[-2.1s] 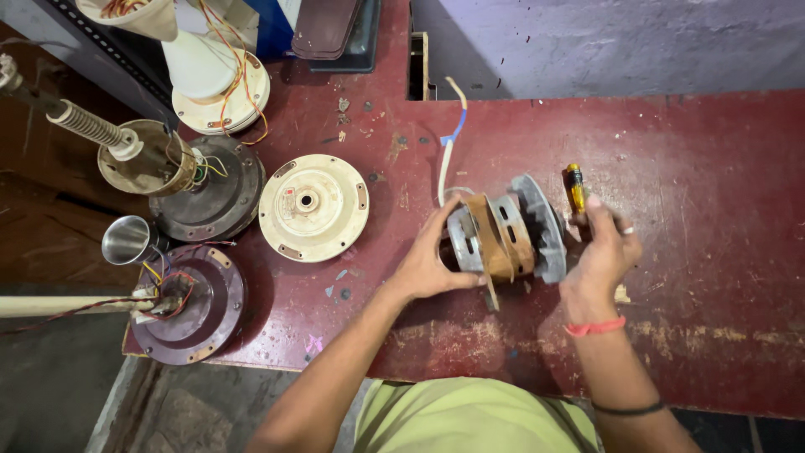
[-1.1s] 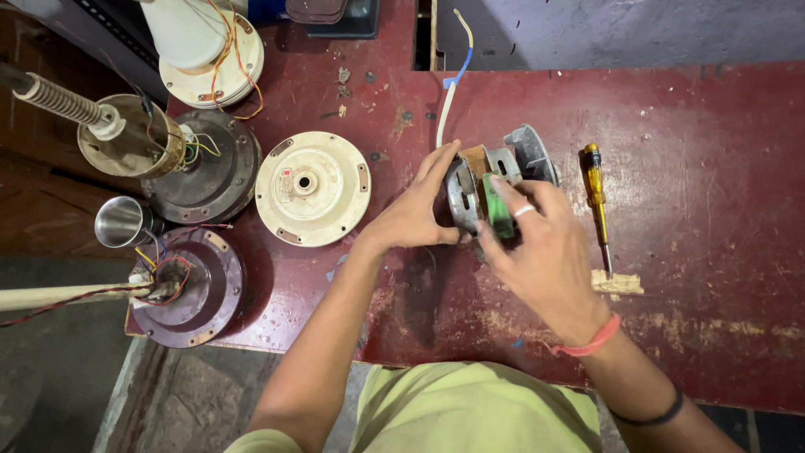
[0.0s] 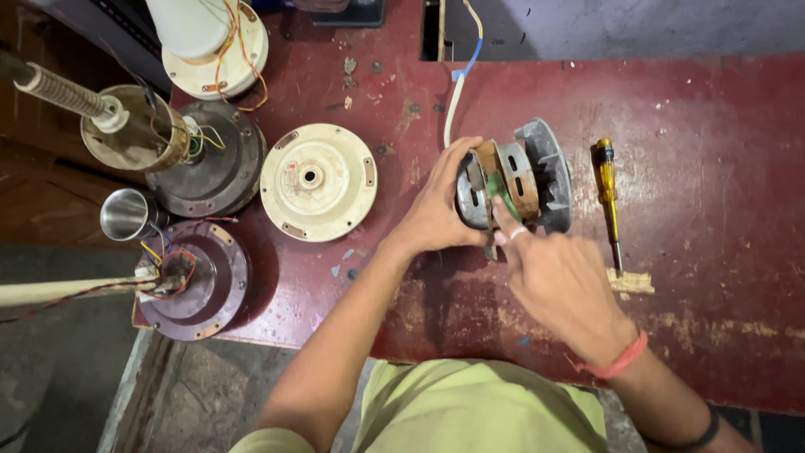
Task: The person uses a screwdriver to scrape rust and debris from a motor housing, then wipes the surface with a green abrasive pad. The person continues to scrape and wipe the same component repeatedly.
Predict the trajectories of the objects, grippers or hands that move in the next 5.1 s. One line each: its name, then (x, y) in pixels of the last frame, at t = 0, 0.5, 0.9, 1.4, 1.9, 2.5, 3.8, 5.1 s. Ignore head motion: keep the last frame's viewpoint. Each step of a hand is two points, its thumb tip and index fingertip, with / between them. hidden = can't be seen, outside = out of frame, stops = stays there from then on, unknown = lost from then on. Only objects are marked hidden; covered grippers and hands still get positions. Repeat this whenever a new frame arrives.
green abrasive pad: (498, 191) (491, 177) (490, 174) (493, 180) (488, 166) (494, 180) (494, 186) (491, 156)
left hand: (486, 242)/(478, 140) (494, 241)/(475, 139) (495, 242)/(468, 130) stops
right hand: (504, 239)/(496, 197) (519, 271)/(494, 189) (507, 277)/(494, 178) (508, 276)/(495, 182) (500, 255)/(491, 167) (513, 280)/(504, 179) (514, 282)/(493, 184) (502, 253)/(501, 164)

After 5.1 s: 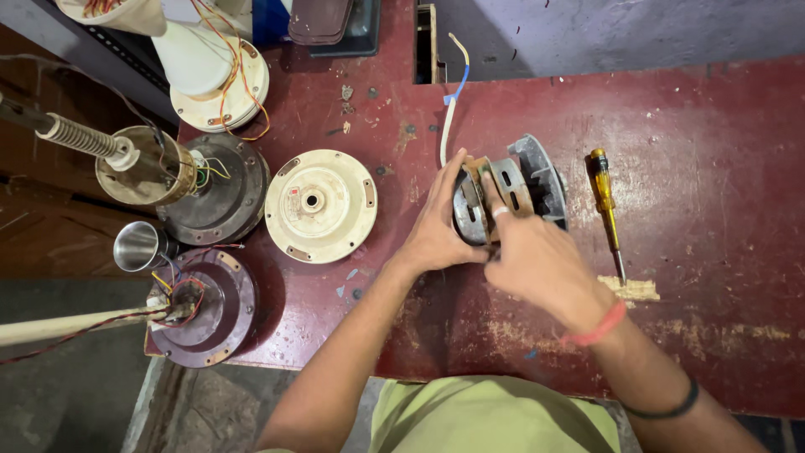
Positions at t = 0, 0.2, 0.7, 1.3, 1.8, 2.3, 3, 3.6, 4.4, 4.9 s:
green abrasive pad: (485, 171) (490, 194) (490, 206) (496, 221) (487, 195) (502, 219) (488, 192) (483, 183) (480, 165) (481, 174)
right hand: (501, 266)/(496, 178) (518, 289)/(504, 199) (523, 295)/(495, 203) (504, 259)/(480, 178) (519, 282)/(490, 197) (543, 306)/(504, 214) (505, 274)/(495, 200) (511, 269)/(488, 193) (504, 267)/(491, 181) (512, 280)/(493, 190)

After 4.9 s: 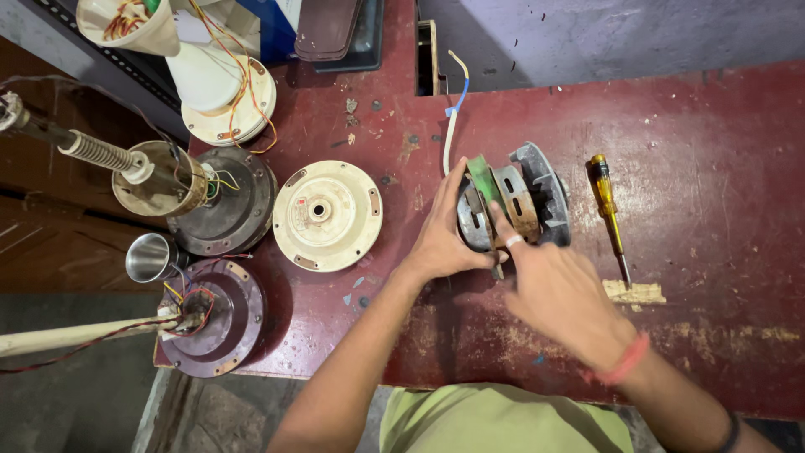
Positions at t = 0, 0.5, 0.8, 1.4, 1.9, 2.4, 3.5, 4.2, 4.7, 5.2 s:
rusty motor with grey fan: (511, 205) (509, 206) (507, 204) (508, 202) (509, 204) (507, 204) (494, 214) (508, 204) stops
green abrasive pad: (484, 184) (487, 193) (483, 182) (486, 186) (485, 185) (482, 185) (493, 182) (496, 213) stops
left hand: (498, 261)/(461, 157) (496, 262)/(462, 158) (495, 260)/(461, 157) (496, 259)/(461, 154) (493, 263)/(474, 159) (490, 262)/(477, 164) (500, 265)/(451, 151) (493, 260)/(464, 154) stops
right hand: (516, 287)/(496, 199) (523, 299)/(499, 212) (512, 278)/(491, 188) (517, 289)/(492, 195) (510, 272)/(492, 196) (508, 265)/(490, 182) (508, 180)/(510, 173) (505, 265)/(495, 232) (514, 257)/(498, 219) (514, 262)/(516, 203)

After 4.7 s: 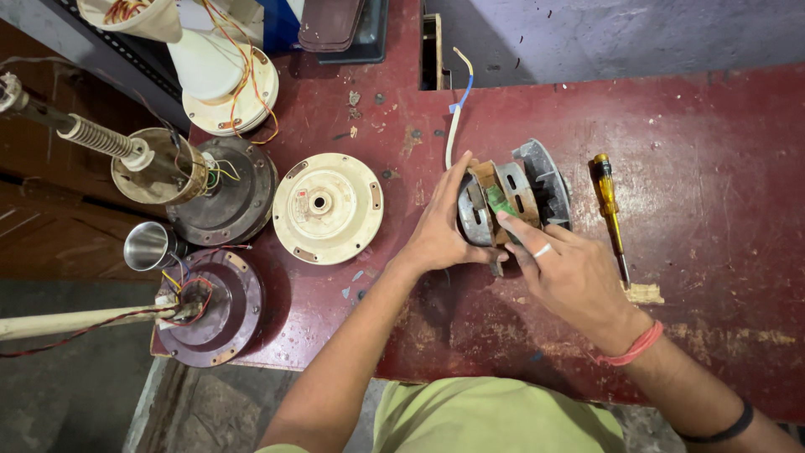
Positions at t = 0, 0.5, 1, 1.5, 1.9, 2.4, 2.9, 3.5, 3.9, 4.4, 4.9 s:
rusty motor with grey fan: (511, 200) (510, 201) (511, 201) (513, 199) (511, 197) (511, 202) (510, 194) (514, 171) (516, 162) (515, 154) (506, 174)
green abrasive pad: (501, 205) (495, 207) (503, 212) (503, 196) (501, 200) (506, 209) (728, 148) (684, 154) (670, 143) (653, 150) (658, 148)
left hand: (498, 260)/(466, 151) (495, 258)/(467, 150) (494, 256)/(468, 151) (495, 257)/(465, 149) (496, 257)/(464, 149) (492, 254)/(463, 146) (506, 258)/(458, 152) (514, 197)/(469, 137) (515, 185)/(473, 128) (514, 178)/(470, 122) (506, 207)/(465, 140)
right hand: (515, 251)/(500, 213) (515, 256)/(519, 197) (504, 249)/(525, 186) (506, 258)/(518, 191) (510, 270)/(520, 199) (513, 272)/(509, 202) (735, 189)/(756, 165) (700, 198)/(708, 177) (692, 209)/(698, 194) (676, 236)/(676, 229) (676, 212)/(688, 197)

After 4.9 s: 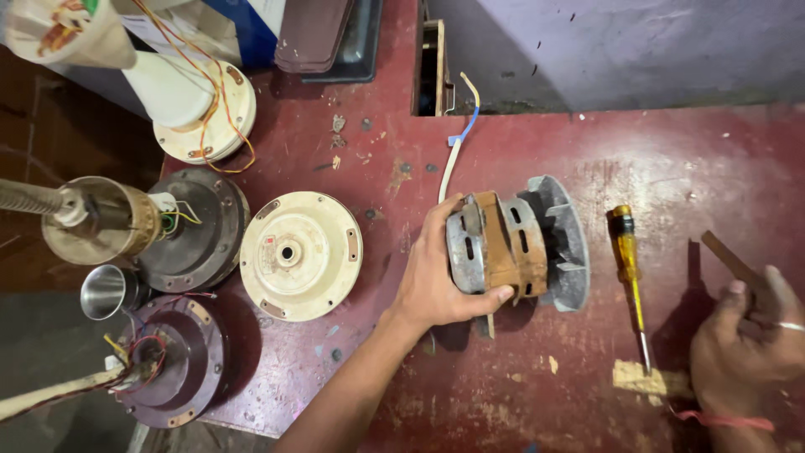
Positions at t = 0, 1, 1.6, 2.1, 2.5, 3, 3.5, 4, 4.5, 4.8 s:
rusty motor with grey fan: (509, 248) (511, 270) (506, 268) (497, 274) (504, 270) stops
green abrasive pad: (732, 262) (688, 304) stops
yellow-handled screwdriver: (629, 269) (645, 262) outside (640, 261) (653, 159) (559, 99) (531, 106) (534, 112) (540, 123) (559, 126)
left hand: (506, 291)/(459, 196) (506, 321)/(458, 223) (500, 316)/(450, 222) (501, 317)/(450, 225) (496, 320)/(452, 225) (502, 319)/(454, 224) stops
right hand: (740, 294)/(760, 276) (648, 334)/(663, 322) (663, 346)/(678, 352) (496, 246)/(498, 232) (493, 196)/(492, 181) (499, 184)/(509, 177) (487, 197)/(499, 186) (482, 203)/(494, 195) (475, 215)/(485, 208) (484, 212)/(496, 209)

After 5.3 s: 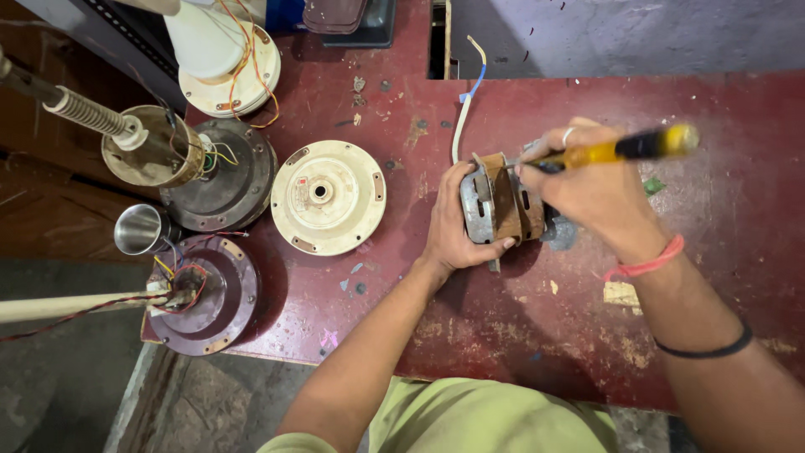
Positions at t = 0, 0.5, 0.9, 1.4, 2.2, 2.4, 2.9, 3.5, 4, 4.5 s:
yellow-handled screwdriver: (596, 154) (553, 271) (548, 291) (538, 261) (574, 231) (627, 156) (608, 115) (593, 263) (563, 286) (562, 286)
right hand: (526, 171)/(531, 161) (506, 206)/(520, 207) (507, 208)/(520, 212) (509, 201)/(519, 208) (516, 183)/(531, 190) (524, 168)/(532, 162) (513, 156)/(524, 151) (521, 223)/(528, 210) (512, 226)/(522, 221) (509, 222)/(518, 213)

